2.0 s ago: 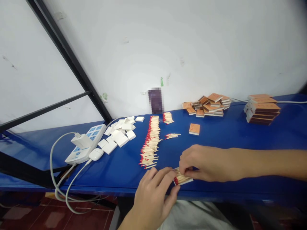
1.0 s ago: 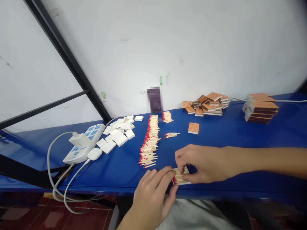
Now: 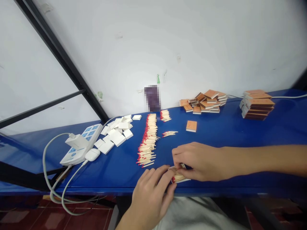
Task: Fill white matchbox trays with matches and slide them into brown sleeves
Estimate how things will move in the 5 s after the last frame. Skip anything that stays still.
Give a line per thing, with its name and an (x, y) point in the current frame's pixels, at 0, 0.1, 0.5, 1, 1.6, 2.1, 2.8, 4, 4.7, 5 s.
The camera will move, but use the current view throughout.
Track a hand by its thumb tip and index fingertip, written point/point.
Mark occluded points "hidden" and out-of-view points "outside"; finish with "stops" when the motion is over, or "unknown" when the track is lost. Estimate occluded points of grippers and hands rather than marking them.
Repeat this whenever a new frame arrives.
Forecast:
right hand: (181, 171)/(183, 174) (181, 170)/(184, 173) (175, 162)/(176, 162) (173, 136)/(165, 130) (173, 138)/(169, 139) (173, 138)/(173, 137) (172, 140)/(171, 140) (173, 138)/(175, 138) (173, 139)/(172, 138) (174, 139)/(176, 141)

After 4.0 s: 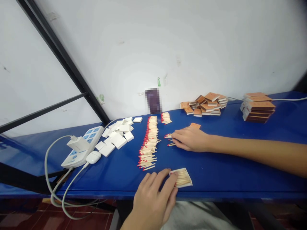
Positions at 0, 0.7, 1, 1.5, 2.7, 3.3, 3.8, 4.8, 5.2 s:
right hand: (174, 141)/(177, 141) (174, 142)/(173, 141) (175, 141)/(177, 143) (174, 141)/(176, 143) (175, 143)/(172, 145) (175, 143)/(172, 146) (174, 142)/(167, 142) (175, 140)/(172, 142) (175, 141)/(172, 143)

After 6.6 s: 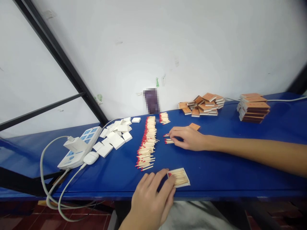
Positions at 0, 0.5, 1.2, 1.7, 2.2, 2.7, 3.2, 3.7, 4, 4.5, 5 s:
right hand: (173, 139)/(173, 142) (173, 140)/(173, 142) (173, 145)/(170, 147) (174, 144)/(167, 144) (173, 143)/(170, 146) (172, 142)/(171, 144) (174, 138)/(169, 137) (174, 137)/(173, 138) (173, 138)/(174, 141) (172, 138)/(173, 143) (173, 139)/(169, 141)

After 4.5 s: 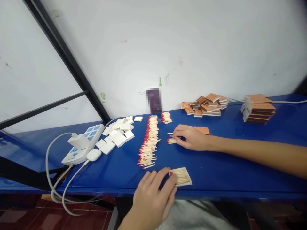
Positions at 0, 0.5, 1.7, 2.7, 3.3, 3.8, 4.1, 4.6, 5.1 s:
small bunch of red-tipped matches: (172, 141) (171, 141) (172, 142) (172, 144) (175, 151) stops
right hand: (174, 138)/(175, 142) (175, 138)/(171, 140) (176, 145)/(169, 142) (177, 146)/(176, 149) (177, 154)/(174, 153) (176, 155)/(176, 154) (179, 157)/(178, 157) (178, 156)/(177, 153) (180, 156)/(178, 151)

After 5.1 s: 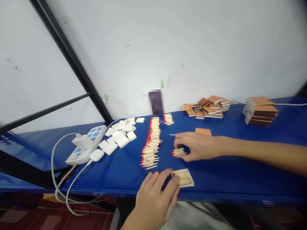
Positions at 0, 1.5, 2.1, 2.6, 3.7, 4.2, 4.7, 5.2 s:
small bunch of red-tipped matches: (178, 153) (181, 154) (180, 154) (179, 154) (180, 155) (181, 169) (178, 175) (178, 175)
left hand: (175, 188)/(179, 179) (176, 188)/(180, 178) (175, 188)/(181, 180) (177, 188)/(180, 175) (176, 187)/(180, 177) (176, 187)/(175, 172) stops
right hand: (182, 157)/(180, 153) (184, 157)/(186, 156) (183, 155)/(184, 155) (181, 156)/(184, 156) (185, 154)/(189, 156) (186, 168)/(190, 173) (182, 176)/(184, 181) (183, 176)/(186, 180)

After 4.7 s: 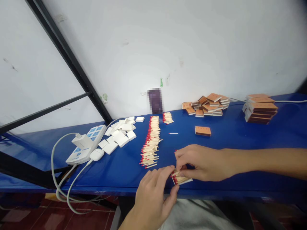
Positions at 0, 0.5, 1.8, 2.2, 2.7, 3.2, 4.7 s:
small bunch of red-tipped matches: (177, 173) (178, 173) (180, 152) (180, 152) (182, 153) (181, 175) (181, 176)
left hand: (174, 185)/(175, 169) (175, 185)/(177, 171) (174, 185)/(179, 176) (174, 186)/(181, 177) (174, 185)/(174, 173) (175, 184)/(176, 174) (174, 185)/(177, 169)
right hand: (182, 175)/(183, 179) (183, 174)/(185, 178) (188, 157)/(189, 158) (184, 153)/(188, 154) (188, 156)/(191, 155) (192, 179)/(191, 177) (186, 177)/(185, 175)

